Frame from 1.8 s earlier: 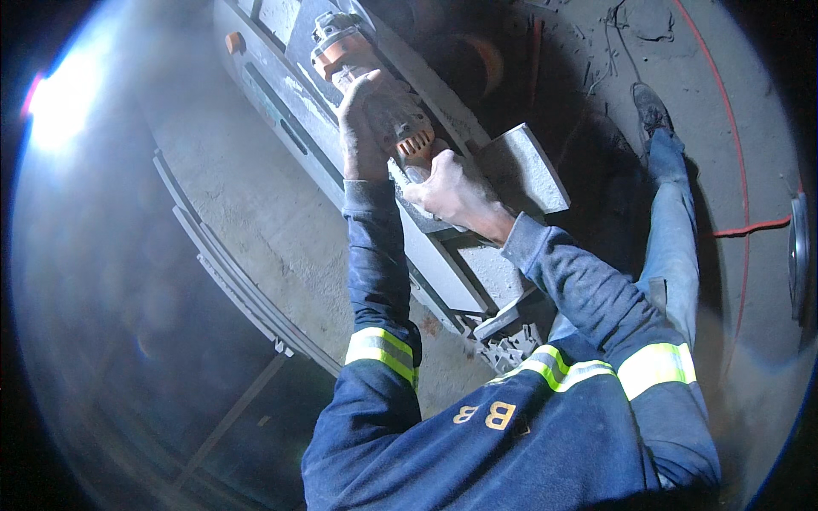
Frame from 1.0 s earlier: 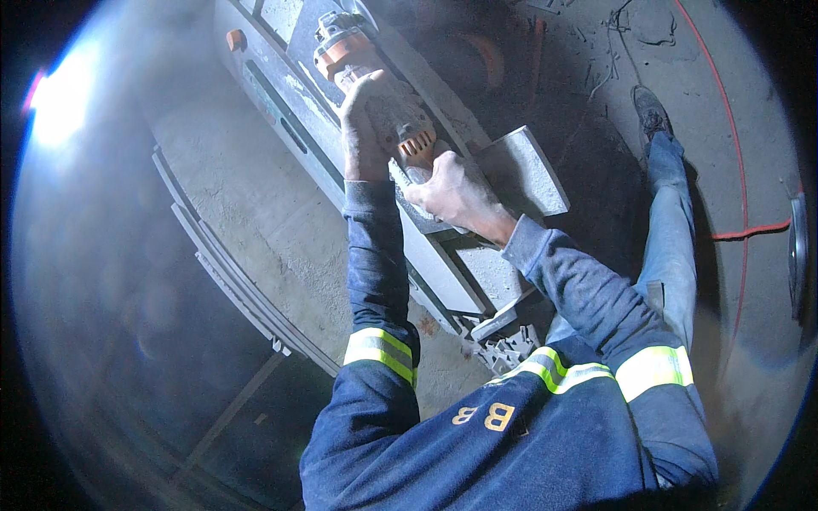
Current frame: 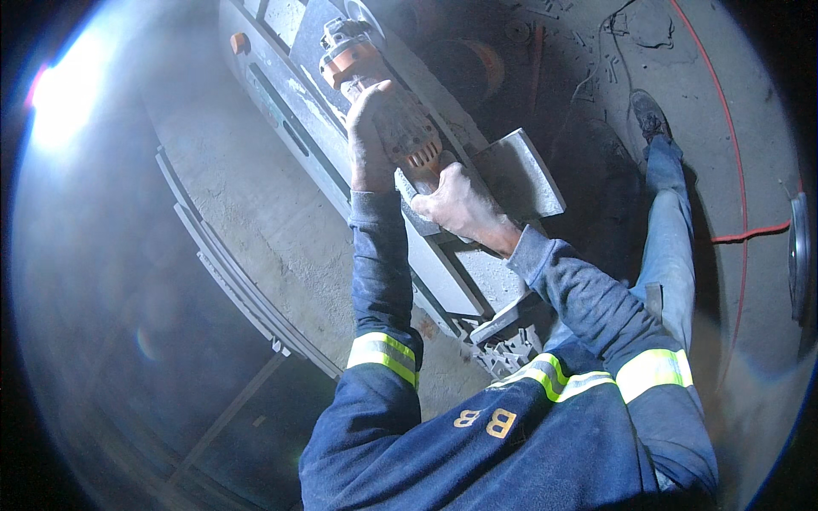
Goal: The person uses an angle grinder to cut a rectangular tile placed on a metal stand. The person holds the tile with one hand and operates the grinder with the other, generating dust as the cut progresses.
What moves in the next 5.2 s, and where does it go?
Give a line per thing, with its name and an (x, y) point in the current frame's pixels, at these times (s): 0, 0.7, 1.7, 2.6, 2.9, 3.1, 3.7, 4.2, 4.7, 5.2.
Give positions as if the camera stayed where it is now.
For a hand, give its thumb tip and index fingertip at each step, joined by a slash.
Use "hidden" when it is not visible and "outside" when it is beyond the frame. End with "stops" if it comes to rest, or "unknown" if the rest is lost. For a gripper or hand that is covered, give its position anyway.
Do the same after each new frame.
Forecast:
right hand: (417, 200)/(434, 206) (407, 188)/(422, 187) (407, 192)/(432, 185) (411, 191)/(427, 193) (420, 199)/(437, 202) (421, 202)/(437, 204) (416, 200)/(430, 200) (416, 201)/(437, 185) (417, 199)/(437, 196) (411, 202)/(435, 189)

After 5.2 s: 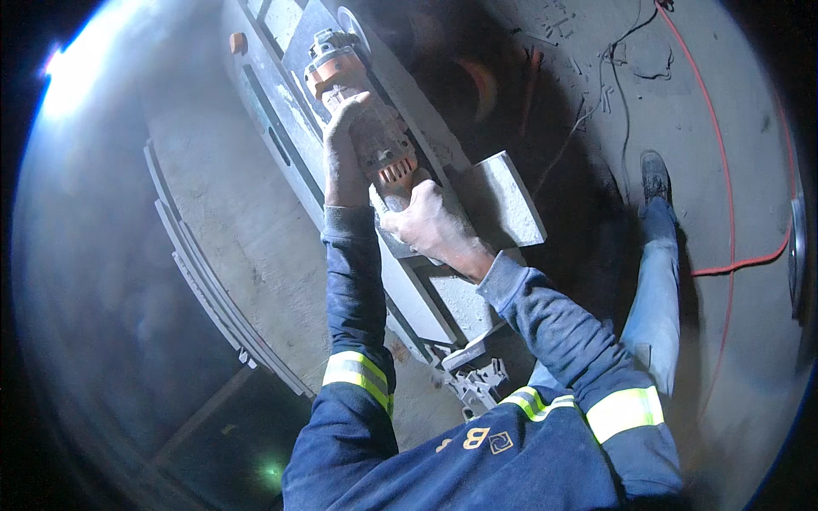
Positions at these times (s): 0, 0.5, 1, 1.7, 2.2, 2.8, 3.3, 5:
right hand: (385, 221)/(411, 210) (386, 215)/(407, 208) (381, 219)/(411, 202) (388, 220)/(405, 214) (392, 222)/(409, 219) (398, 226)/(412, 225) (389, 218)/(402, 216) (393, 224)/(406, 226)

